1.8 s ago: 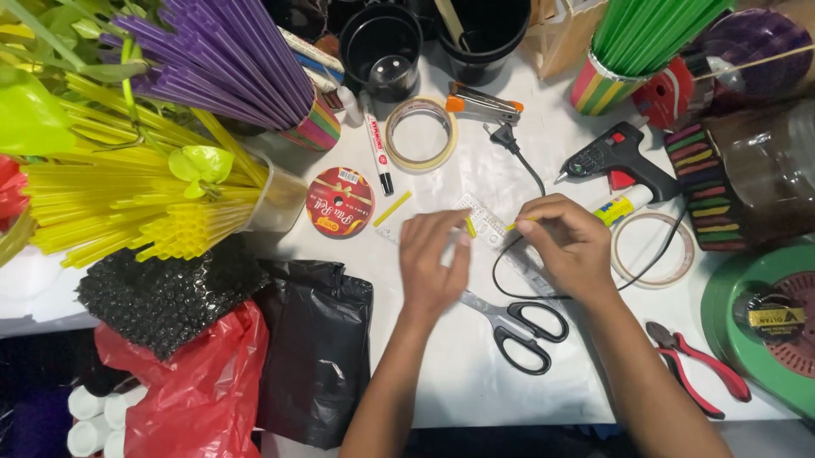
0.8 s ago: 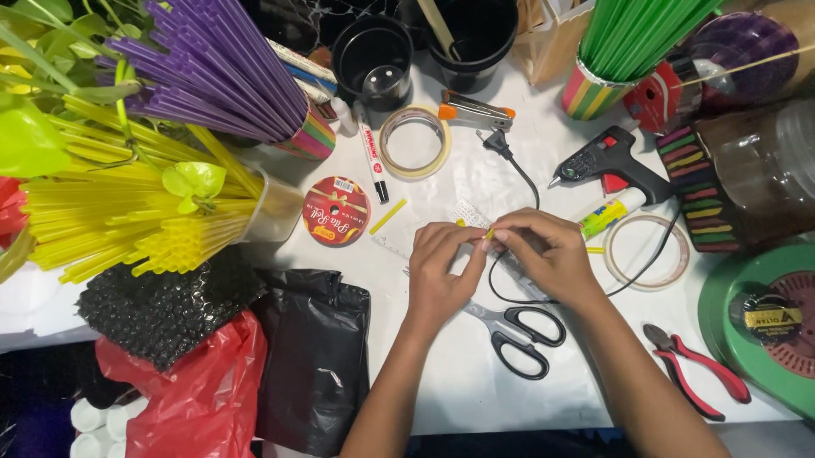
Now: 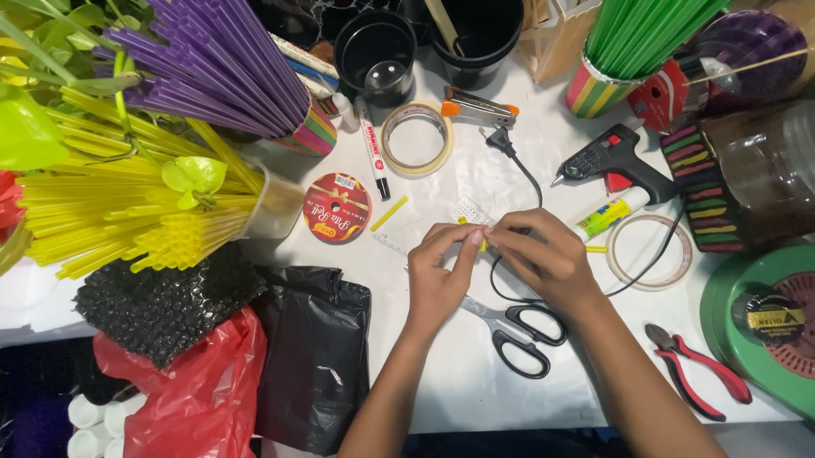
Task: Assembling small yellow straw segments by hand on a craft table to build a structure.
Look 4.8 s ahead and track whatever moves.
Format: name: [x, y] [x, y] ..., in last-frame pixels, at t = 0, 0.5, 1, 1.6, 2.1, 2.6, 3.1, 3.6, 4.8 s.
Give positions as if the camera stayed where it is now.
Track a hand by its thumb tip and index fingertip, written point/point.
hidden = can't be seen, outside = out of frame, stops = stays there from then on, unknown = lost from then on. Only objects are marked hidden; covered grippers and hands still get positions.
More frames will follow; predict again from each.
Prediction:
short folded yellow straw segment: [484, 243] [487, 233] [491, 234] [491, 236] [494, 238] [496, 240] [498, 241] stops
short folded yellow straw segment: [462, 221] [462, 221] [462, 221] [462, 221] [486, 237] [486, 239] [491, 240] stops
left hand: [475, 234]/[486, 227] [482, 238]/[482, 222] [483, 237]/[487, 230] [466, 235]/[451, 209] [476, 241]/[488, 229] [493, 252]/[489, 223] [498, 260]/[493, 225] stops
right hand: [495, 238]/[488, 238] [500, 249]/[483, 230] [492, 238]/[493, 227] [498, 233]/[499, 233] [501, 235]/[500, 237] [504, 238]/[502, 240] [505, 238]/[502, 240] [506, 237]/[503, 238] [508, 225]/[501, 226]

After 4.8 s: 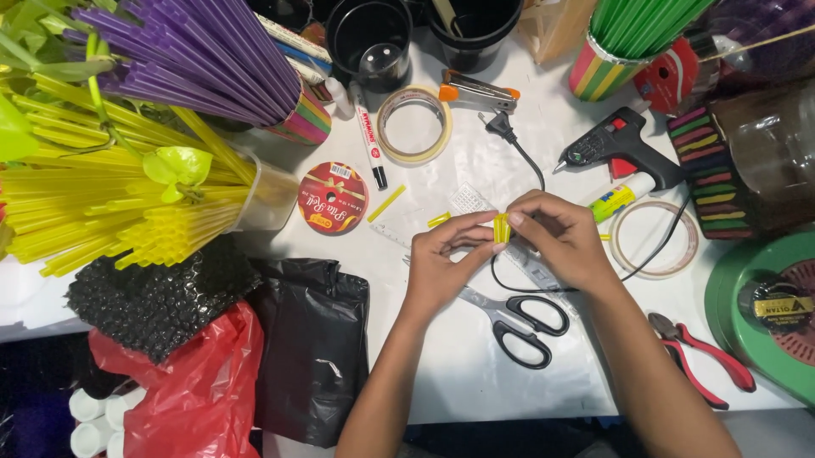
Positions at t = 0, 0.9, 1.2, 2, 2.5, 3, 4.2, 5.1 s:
left hand: [502, 247]/[495, 211] [505, 249]/[496, 209] [503, 246]/[494, 206] [503, 248]/[499, 211] [503, 251]/[498, 207] [507, 251]/[504, 216] [511, 250]/[489, 201] [497, 244]/[483, 198]
right hand: [510, 214]/[502, 215] [506, 220]/[495, 218] [502, 229]/[496, 215] [511, 221]/[505, 208] [509, 222]/[510, 214] [512, 223]/[510, 216] [502, 216]/[512, 211] [508, 225]/[501, 212]

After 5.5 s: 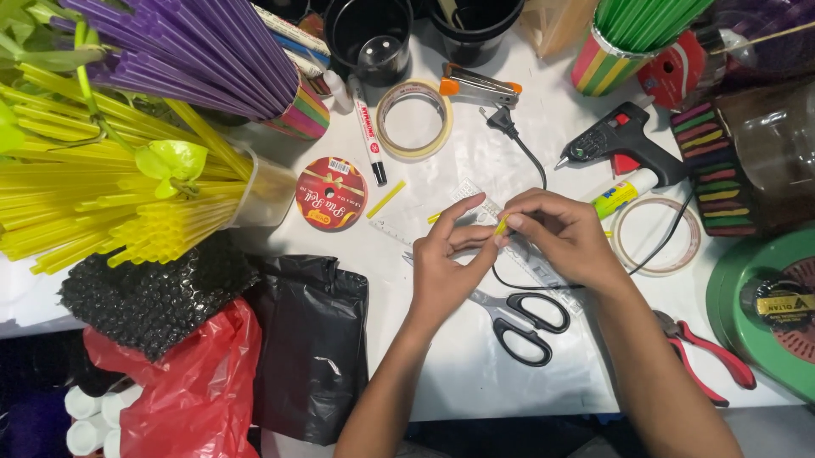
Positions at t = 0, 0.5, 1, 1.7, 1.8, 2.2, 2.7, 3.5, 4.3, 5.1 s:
left hand: [494, 242]/[480, 195] [487, 231]/[472, 198] [486, 236]/[464, 219] [482, 239]/[462, 223] [482, 239]/[467, 227] [487, 239]/[470, 229] [480, 240]/[451, 223] [484, 239]/[454, 227] [494, 240]/[470, 242] [498, 243]/[471, 244]
right hand: [505, 221]/[497, 219] [511, 219]/[509, 216] [510, 229]/[508, 226] [510, 227]/[507, 226] [510, 227]/[507, 226] [512, 229]/[506, 226] [510, 225]/[505, 224] [511, 226]/[506, 225] [513, 227]/[513, 227] [520, 225]/[515, 218]

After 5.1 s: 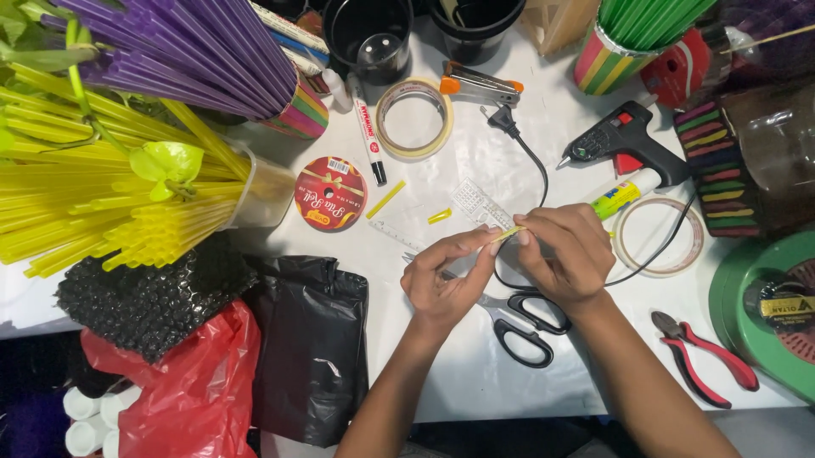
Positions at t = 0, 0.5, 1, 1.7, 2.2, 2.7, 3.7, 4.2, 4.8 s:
short folded yellow straw segment: [508, 233] [503, 223] [519, 207] [475, 232] [474, 229] [482, 223] hidden hidden hidden
short folded yellow straw segment: [504, 235] [500, 224] [478, 201] [447, 207] hidden hidden hidden hidden hidden
left hand: [500, 244]/[473, 245] [503, 238]/[491, 229] [478, 218]/[472, 213] [435, 213]/[434, 206] [477, 238]/[474, 210] [481, 229]/[469, 228] [458, 217]/[464, 206] [458, 216]/[463, 198] [449, 210]/[445, 203]
right hand: [522, 226]/[517, 219] [510, 216]/[504, 209] [531, 198]/[528, 193] [479, 223]/[474, 223] [631, 203]/[632, 203] [556, 252]/[552, 243] [476, 225]/[463, 217] [472, 228]/[456, 214] [627, 233]/[619, 222]

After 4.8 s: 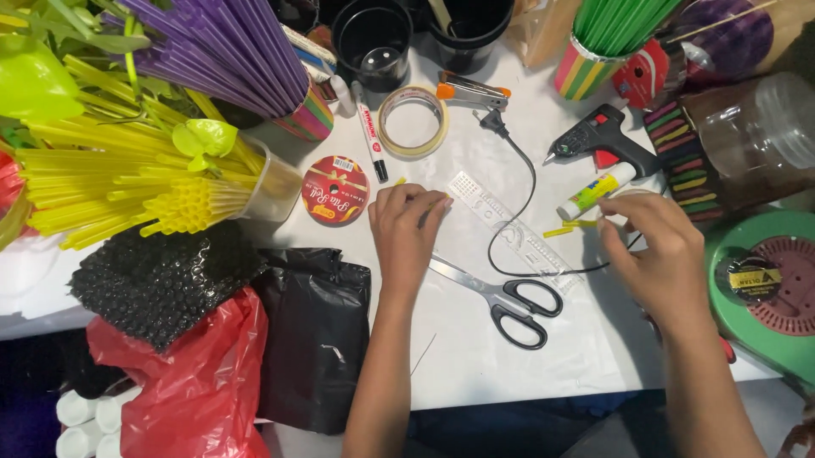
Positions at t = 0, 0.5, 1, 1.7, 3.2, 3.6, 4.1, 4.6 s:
short yellow straw segment: [581, 223] [581, 223] [577, 227] [530, 223] [483, 207] [486, 201] [480, 199] [479, 199]
short yellow straw segment: [558, 232] [558, 232] [561, 232] [527, 222] [482, 208] [485, 202] [479, 201] [478, 200]
left hand: [447, 202]/[443, 196] [429, 188]/[424, 175] [433, 190]/[428, 179] [401, 197]/[404, 175] [483, 212]/[485, 206] [486, 210]/[489, 196] [472, 208]/[479, 188] [471, 208]/[476, 187]
right hand: [610, 217]/[602, 207] [601, 230]/[595, 221] [596, 230]/[592, 219] [541, 232]/[535, 221] [487, 205]/[487, 204] [489, 201]/[486, 198] [490, 220]/[481, 214] [499, 224]/[478, 212]

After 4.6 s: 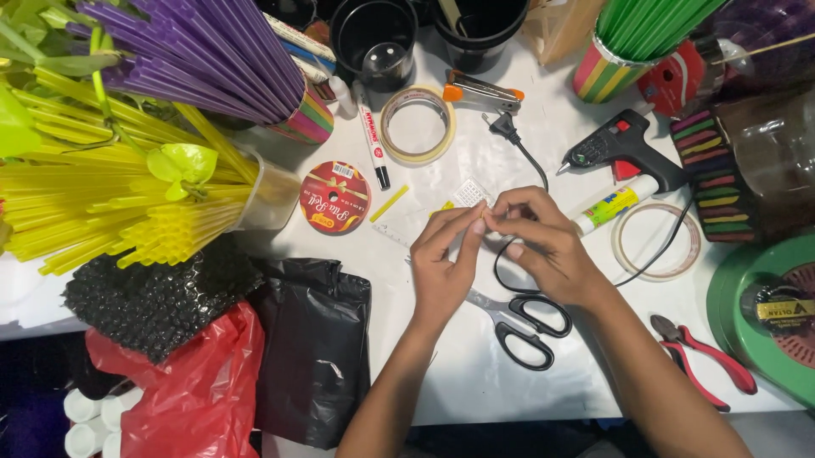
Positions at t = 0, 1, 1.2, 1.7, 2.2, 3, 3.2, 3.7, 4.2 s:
short folded yellow straw segment: [444, 215] [444, 215] [444, 215] [444, 215] [444, 215] [444, 215] [444, 215] [444, 215] [478, 216]
short yellow straw segment: [486, 216] [489, 233] [489, 231] [494, 227] [491, 226] [491, 210] [485, 217] [485, 217] [482, 227]
short yellow straw segment: [485, 218] [485, 234] [485, 234] [490, 229] [483, 228] [450, 203] [435, 196] stops
left hand: [477, 224]/[483, 202] [492, 237]/[489, 202] [497, 237]/[495, 221] [488, 231]/[492, 227] [486, 233]/[479, 232] [440, 210]/[441, 200] [429, 204]/[424, 197] [444, 214]/[436, 205] [471, 223]/[474, 216]
right hand: [507, 243]/[485, 227] [502, 226]/[496, 225] [505, 224]/[498, 225] [500, 225]/[500, 227] [499, 219]/[498, 221] [506, 208]/[504, 206] [501, 215]/[501, 211] [501, 215]/[499, 212] [492, 224]/[490, 220]

